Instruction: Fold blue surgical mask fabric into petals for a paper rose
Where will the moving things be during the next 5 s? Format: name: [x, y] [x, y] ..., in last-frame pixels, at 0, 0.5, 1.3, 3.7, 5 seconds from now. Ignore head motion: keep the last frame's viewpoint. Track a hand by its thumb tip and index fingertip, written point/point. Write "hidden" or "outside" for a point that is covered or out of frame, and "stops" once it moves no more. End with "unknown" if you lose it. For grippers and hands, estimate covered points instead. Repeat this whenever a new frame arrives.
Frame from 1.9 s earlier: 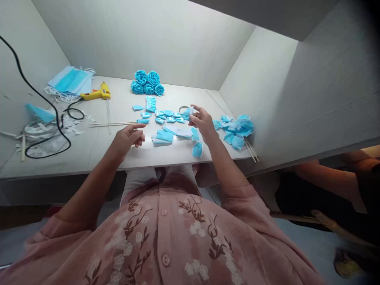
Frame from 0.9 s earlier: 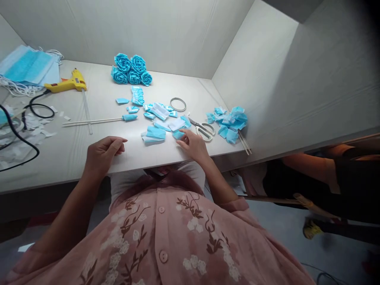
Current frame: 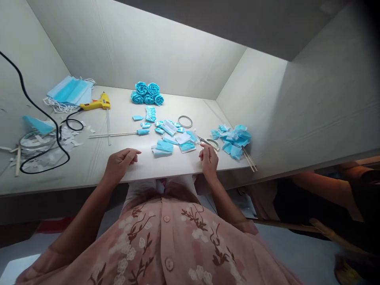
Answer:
left hand: [136, 152]/[140, 156] [136, 152]/[141, 156] [137, 151]/[141, 156] [139, 139]/[138, 149] unknown
right hand: [206, 146]/[199, 146] [206, 147]/[199, 146] [208, 149]/[204, 144] [232, 143]/[228, 139] unknown

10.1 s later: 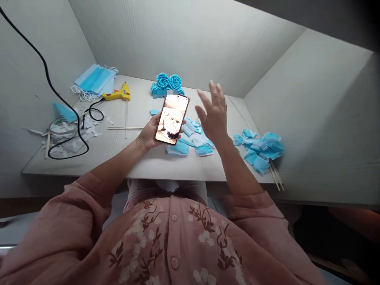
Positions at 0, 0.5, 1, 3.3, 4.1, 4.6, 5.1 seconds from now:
smartphone: [172, 119] [169, 116] [153, 137] [152, 144] stops
left hand: [164, 111]/[182, 114] [160, 110]/[177, 110] [144, 131]/[159, 127] [141, 141]/[156, 139] [143, 140]/[156, 139] stops
right hand: [193, 110]/[192, 94] [195, 125]/[197, 122] [188, 131]/[190, 134] unknown

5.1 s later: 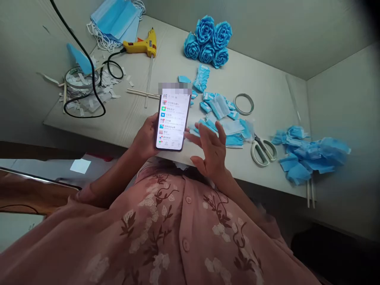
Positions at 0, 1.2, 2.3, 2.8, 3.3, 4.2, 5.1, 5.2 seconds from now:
smartphone: [173, 120] [172, 120] [173, 120] [173, 121] [172, 120] [172, 120] [188, 71] [185, 72]
left hand: [163, 113]/[178, 112] [163, 114]/[179, 110] [167, 114]/[181, 110] [164, 113]/[182, 112] [162, 112]/[178, 109] [162, 112]/[180, 109] [178, 58]/[197, 59] [176, 61]/[194, 60]
right hand: [190, 160]/[201, 123] [182, 171]/[184, 141] [178, 123]/[177, 89] [206, 124]/[216, 104] [210, 127]/[216, 110] [214, 129]/[211, 111] [226, 94]/[222, 75] [225, 90]/[220, 71]

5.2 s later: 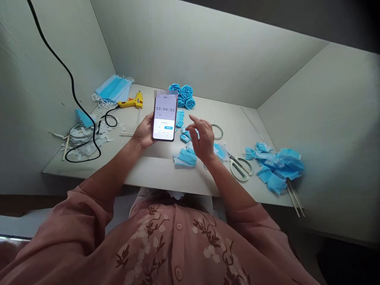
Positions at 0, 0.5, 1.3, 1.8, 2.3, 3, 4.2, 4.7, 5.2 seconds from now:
right hand: [191, 128]/[186, 116] [183, 130]/[185, 110] [176, 138]/[173, 120] [172, 143]/[168, 125] [180, 140]/[177, 116] [179, 124]/[180, 116] [190, 120]/[192, 103] [182, 135]/[183, 109] [176, 142]/[171, 120]

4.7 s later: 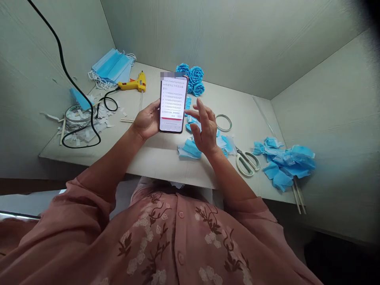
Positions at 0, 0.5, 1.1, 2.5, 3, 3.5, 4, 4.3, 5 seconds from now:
smartphone: [173, 105] [173, 106] [173, 106] [176, 110] [172, 105] [173, 108] [169, 107] [176, 113] [163, 105]
left hand: [162, 98]/[173, 92] [162, 99]/[173, 92] [163, 99]/[174, 93] [167, 102]/[178, 98] [163, 99]/[173, 93] [163, 102]/[177, 99] [165, 101]/[171, 94] [173, 109]/[181, 103] [156, 96]/[166, 95]
right hand: [190, 125]/[194, 93] [183, 132]/[179, 106] [191, 129]/[195, 102] [201, 118]/[207, 94] [206, 155]/[205, 145] [230, 165]/[228, 171] [229, 164]/[223, 175] [221, 163]/[218, 169] [217, 116]/[212, 108]

